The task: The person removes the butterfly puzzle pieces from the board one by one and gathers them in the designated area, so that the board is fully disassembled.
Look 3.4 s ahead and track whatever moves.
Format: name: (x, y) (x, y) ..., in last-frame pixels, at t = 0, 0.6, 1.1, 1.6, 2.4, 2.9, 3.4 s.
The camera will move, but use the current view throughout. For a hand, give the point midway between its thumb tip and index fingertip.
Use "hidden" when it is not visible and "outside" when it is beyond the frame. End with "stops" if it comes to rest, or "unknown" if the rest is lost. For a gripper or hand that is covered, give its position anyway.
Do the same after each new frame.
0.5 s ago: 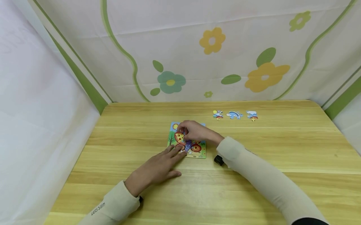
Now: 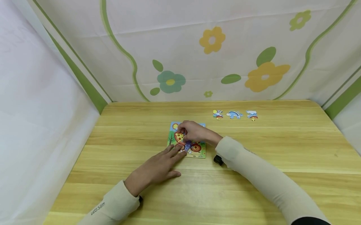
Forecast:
right hand: (181, 139) (180, 139) (181, 138) (180, 139) (180, 138) (181, 137) (182, 132)

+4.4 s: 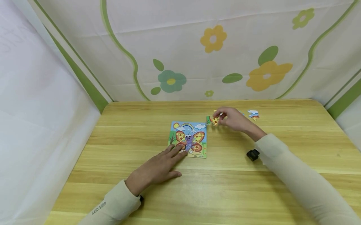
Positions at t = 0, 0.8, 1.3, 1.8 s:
puzzle piece with yellow wing and green tree: (213, 121) (221, 125) stops
right hand: (217, 119) (225, 124) stops

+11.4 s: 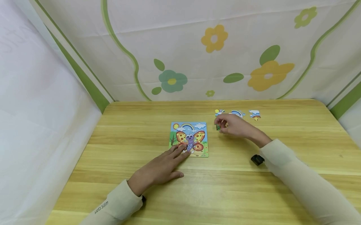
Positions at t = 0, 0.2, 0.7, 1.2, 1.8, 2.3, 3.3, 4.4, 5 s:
puzzle piece with yellow wing and purple tab: (200, 137) (200, 137) (200, 137) (200, 137) (199, 137) (199, 137) (199, 137) (215, 130) (239, 127)
right hand: (219, 129) (209, 133) (198, 139) (198, 139) (197, 139) (198, 138) (199, 139) (216, 131) (241, 129)

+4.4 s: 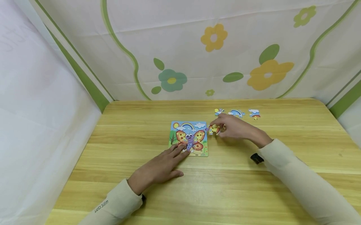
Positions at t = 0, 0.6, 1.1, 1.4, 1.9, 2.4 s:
puzzle piece with yellow wing and purple tab: (214, 129) (238, 127) (254, 125) (258, 126) stops
right hand: (216, 131) (240, 128) (256, 126) (259, 126) stops

